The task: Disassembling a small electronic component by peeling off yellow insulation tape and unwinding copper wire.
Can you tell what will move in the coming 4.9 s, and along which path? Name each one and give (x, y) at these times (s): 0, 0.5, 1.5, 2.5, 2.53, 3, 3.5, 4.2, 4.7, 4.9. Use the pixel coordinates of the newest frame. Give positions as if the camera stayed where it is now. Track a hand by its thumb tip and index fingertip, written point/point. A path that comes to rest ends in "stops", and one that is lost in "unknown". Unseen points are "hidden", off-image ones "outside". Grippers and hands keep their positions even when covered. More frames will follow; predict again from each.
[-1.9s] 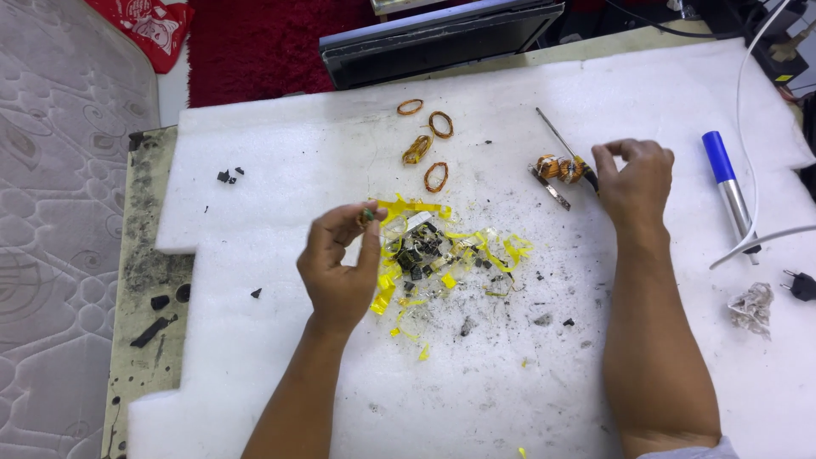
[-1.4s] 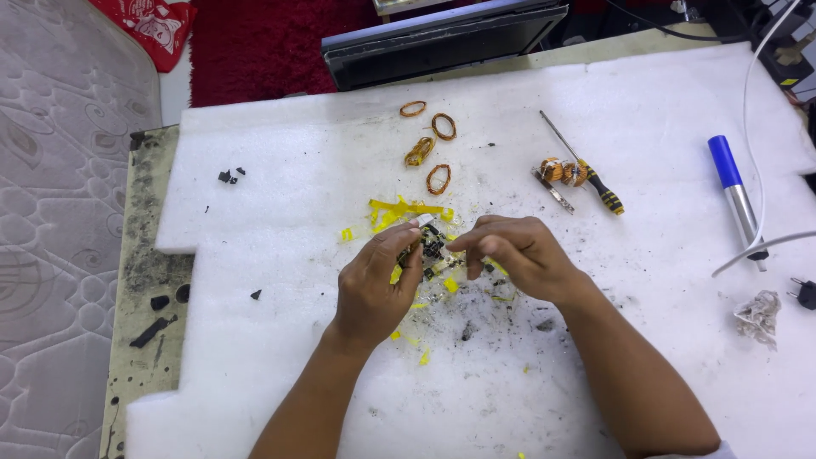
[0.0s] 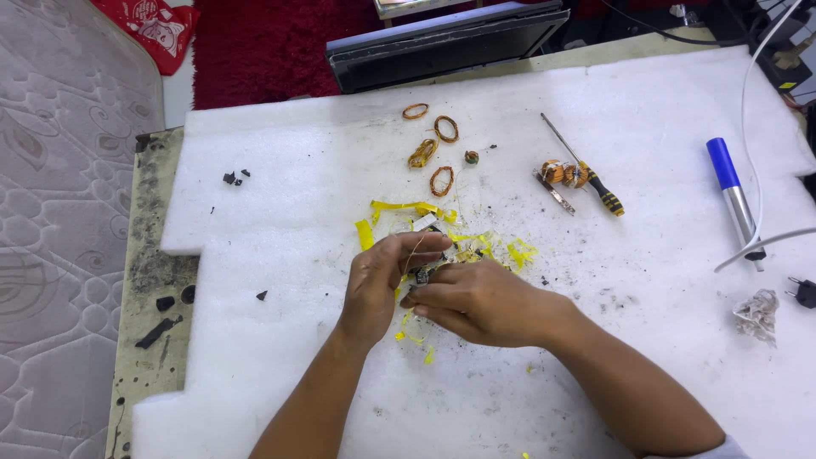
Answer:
small green toroid wound with copper wire: (472, 157) (450, 188) (411, 246) (402, 238) (403, 238) (412, 243) (424, 237) (391, 233) (400, 229) (404, 229)
left hand: (388, 238)/(436, 235) (469, 281)/(467, 267) (426, 250)/(426, 213) (420, 241)/(406, 207) (420, 242)/(406, 207) (419, 246)/(409, 211) (427, 249)/(423, 213) (405, 237)/(395, 218) (407, 238)/(408, 208) (402, 235)/(419, 209)
right hand: (420, 312)/(405, 304) (466, 156)/(451, 156) (471, 197)/(441, 208) (454, 230)/(450, 181) (451, 243)/(444, 184) (428, 254)/(426, 245) (430, 239)/(428, 239) (425, 266)/(415, 266) (421, 246)/(433, 244) (424, 237)/(423, 232)

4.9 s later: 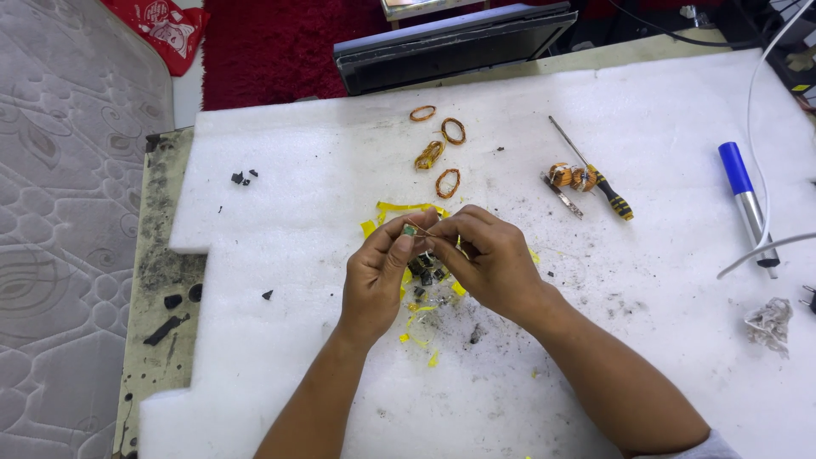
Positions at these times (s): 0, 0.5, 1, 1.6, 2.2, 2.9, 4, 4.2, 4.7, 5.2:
small green toroid wound with copper wire: (409, 231) (416, 231) (419, 233) (416, 234) (410, 232) (401, 236) (419, 243) (416, 246) (395, 227) (369, 215)
left hand: (408, 237)/(425, 211) (418, 246)/(417, 212) (417, 249)/(408, 222) (418, 250)/(404, 216) (412, 249)/(400, 220) (411, 241)/(394, 226) (426, 254)/(411, 231) (426, 251)/(412, 231) (403, 236)/(391, 213) (380, 223)/(365, 204)
right hand: (430, 239)/(429, 234) (430, 240)/(430, 234) (433, 238)/(427, 227) (437, 235)/(433, 228) (438, 244)/(434, 234) (466, 231)/(478, 211) (428, 280)/(442, 271) (437, 256)/(432, 236) (429, 308)/(426, 298) (416, 354)/(392, 308)

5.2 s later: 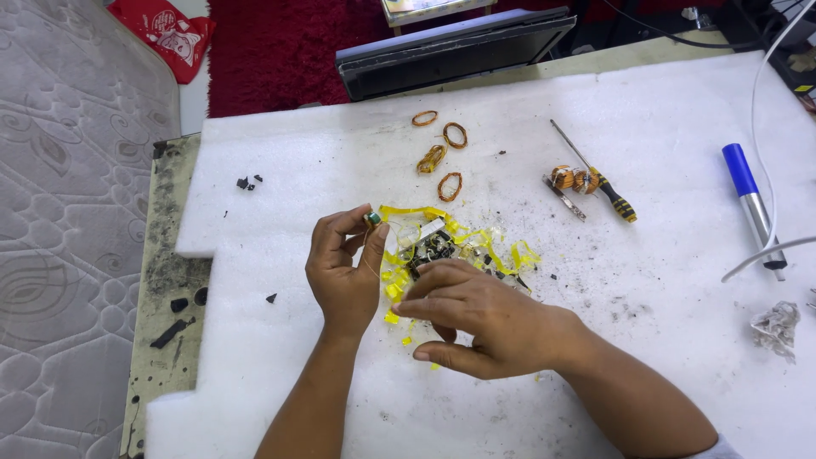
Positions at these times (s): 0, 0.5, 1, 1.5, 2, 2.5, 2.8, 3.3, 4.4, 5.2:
small green toroid wound with copper wire: (372, 219) (360, 214) (314, 201) (286, 198) (393, 236) (376, 219) (409, 232) (412, 233) (253, 196) (235, 197)
left hand: (383, 227)/(368, 208) (370, 224)/(357, 207) (326, 204)/(312, 194) (296, 201)/(282, 194) (402, 240)/(393, 224) (385, 226)/(370, 201) (414, 246)/(404, 218) (411, 244)/(411, 221) (241, 205)/(254, 193) (225, 205)/(237, 193)
right hand: (418, 357)/(394, 311) (437, 354)/(380, 340) outside outside (411, 298)/(414, 262) (413, 390)/(444, 388) (422, 272)/(433, 238) (431, 252)/(429, 245) (459, 315)/(406, 294) (483, 358)/(457, 320)

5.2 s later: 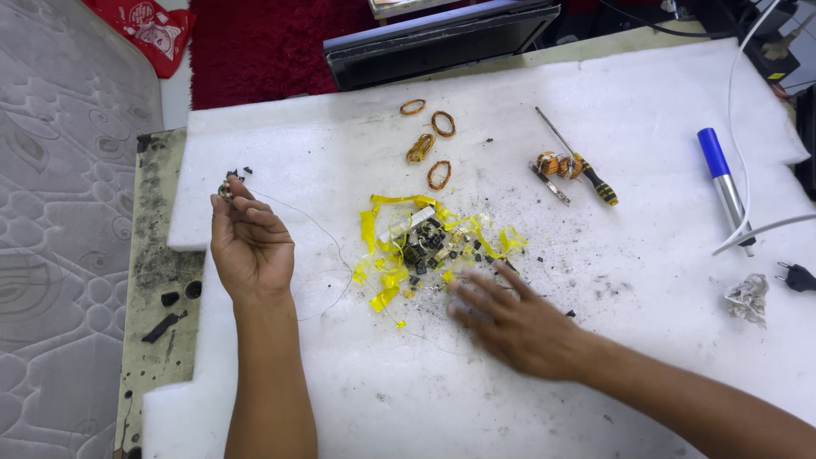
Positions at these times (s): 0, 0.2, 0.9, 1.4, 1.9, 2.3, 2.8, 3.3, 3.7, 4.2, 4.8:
small green toroid wound with copper wire: (226, 190) (185, 198) (227, 188) (362, 201) (402, 208) (463, 190) (548, 150) (488, 188) (481, 154) (476, 187) (528, 222)
white plastic sheath: (420, 217) (420, 217) (420, 217) (420, 217) (420, 217) (420, 217) (420, 217) (462, 199) (422, 240) stops
pile of yellow tape scraps and black debris: (432, 245) (434, 244) (438, 237) (471, 216) (467, 222) (467, 222) (467, 222) (468, 218) (461, 225) (461, 232) (458, 241)
left hand: (215, 198)/(227, 185) (176, 208)/(185, 191) (218, 198)/(231, 179) (354, 205)/(368, 191) (400, 223)/(385, 187) (267, 174)/(212, 171) (304, 220)/(277, 196) (430, 247)/(394, 204) (389, 172)/(366, 161) (408, 205)/(408, 185) (371, 231)/(384, 224)
right hand: (475, 342)/(449, 306) (442, 341)/(425, 313) (384, 307)/(354, 285) (443, 223)/(434, 211) (408, 214)/(396, 204) (468, 181)/(444, 199) (564, 141)/(526, 160) (500, 174)/(472, 179) (492, 143)/(475, 139) (482, 171)/(458, 169) (538, 210)/(512, 214)

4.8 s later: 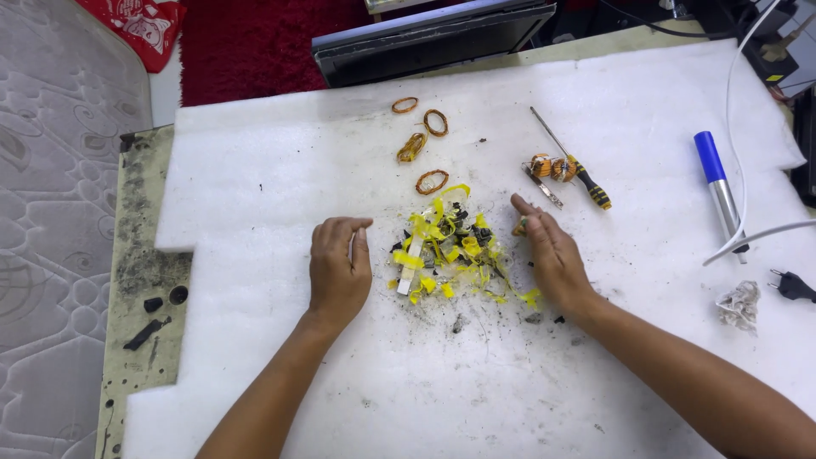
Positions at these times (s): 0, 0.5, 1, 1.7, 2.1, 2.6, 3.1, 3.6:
small green toroid wound with copper wire: (520, 227) (451, 211) (557, 130) (559, 194) hidden hidden hidden (519, 208)
white plastic sheath: (411, 265) (408, 274) (365, 218) (419, 201) (406, 213) (421, 212) (437, 225) (440, 216)
narrow metal blade: (543, 186) (543, 186) (538, 185) (534, 183) (515, 180) (469, 211) (471, 223) (463, 200)
pile of yellow tape scraps and black debris: (449, 245) (432, 249) (453, 246) stops
left hand: (359, 234)/(373, 227) (408, 288)/(392, 275) (343, 222)/(330, 220) (403, 206)/(409, 197) (407, 220)/(408, 191) (405, 219)/(418, 200) (415, 233)/(437, 214) (437, 229)/(442, 201)
right hand: (530, 214)/(504, 218) (466, 203)/(444, 184) (578, 128)/(545, 130) (552, 204)/(557, 195) (533, 192)/(534, 182) (494, 217)/(494, 210) (488, 224)/(493, 221) (489, 207)/(491, 177)

